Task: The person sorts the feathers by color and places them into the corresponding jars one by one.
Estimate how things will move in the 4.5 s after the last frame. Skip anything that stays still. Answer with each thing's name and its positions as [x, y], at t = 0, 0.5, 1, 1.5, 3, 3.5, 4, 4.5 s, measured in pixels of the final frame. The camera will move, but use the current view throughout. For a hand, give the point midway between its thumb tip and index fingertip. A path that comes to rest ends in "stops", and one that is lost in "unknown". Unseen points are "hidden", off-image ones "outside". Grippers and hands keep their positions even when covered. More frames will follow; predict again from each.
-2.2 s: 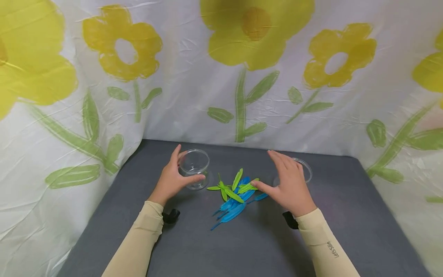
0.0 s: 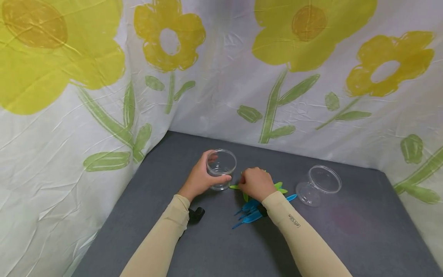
right hand: [237, 186] [242, 171] [229, 156] [208, 153] [213, 160] [233, 159] [236, 168] [237, 174]

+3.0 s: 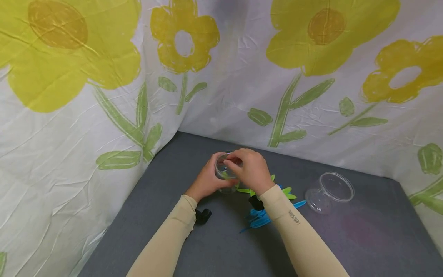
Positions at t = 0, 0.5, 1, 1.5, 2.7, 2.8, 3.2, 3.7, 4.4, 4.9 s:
green feather: [254, 196] [254, 196] [254, 196] [254, 196] [258, 195] [258, 195] [261, 193] [262, 188] hidden hidden
right hand: [223, 162] [242, 162] [245, 171] [245, 177] [245, 182] [244, 183] [246, 180] [248, 171] [235, 149] [217, 144]

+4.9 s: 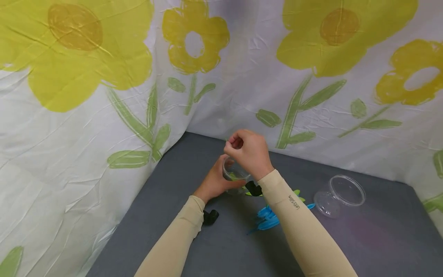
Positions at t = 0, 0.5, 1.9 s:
right hand: [226, 145] [222, 149] [239, 158]

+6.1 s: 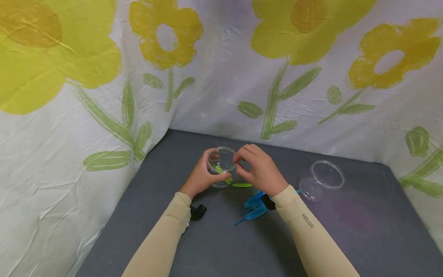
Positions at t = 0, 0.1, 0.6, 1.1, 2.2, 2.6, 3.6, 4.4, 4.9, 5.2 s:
right hand: [232, 163] [228, 161] [214, 156] [208, 159] [210, 160] [213, 159] [247, 175] [251, 188] stops

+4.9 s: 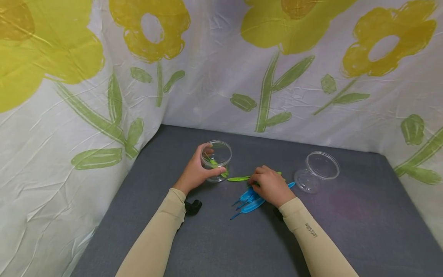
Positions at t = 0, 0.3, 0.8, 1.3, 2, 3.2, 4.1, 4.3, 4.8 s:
green feather: hidden hidden hidden hidden [250, 170] [224, 150] [214, 151] [215, 151] [214, 162]
right hand: [246, 185] [246, 184] [246, 184] [245, 182] [238, 169] [209, 148] [197, 151] [197, 151] [204, 151]

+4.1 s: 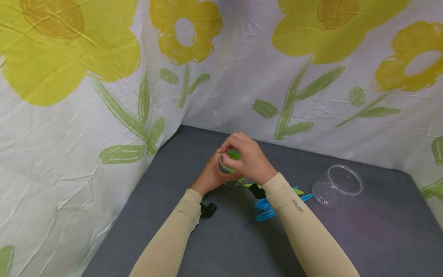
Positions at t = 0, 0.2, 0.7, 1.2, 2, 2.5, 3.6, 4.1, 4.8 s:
green feather: [234, 155] [234, 155] [231, 166] hidden hidden hidden hidden hidden hidden
right hand: [219, 154] [219, 154] [224, 154] [235, 156] [261, 172] [266, 183] stops

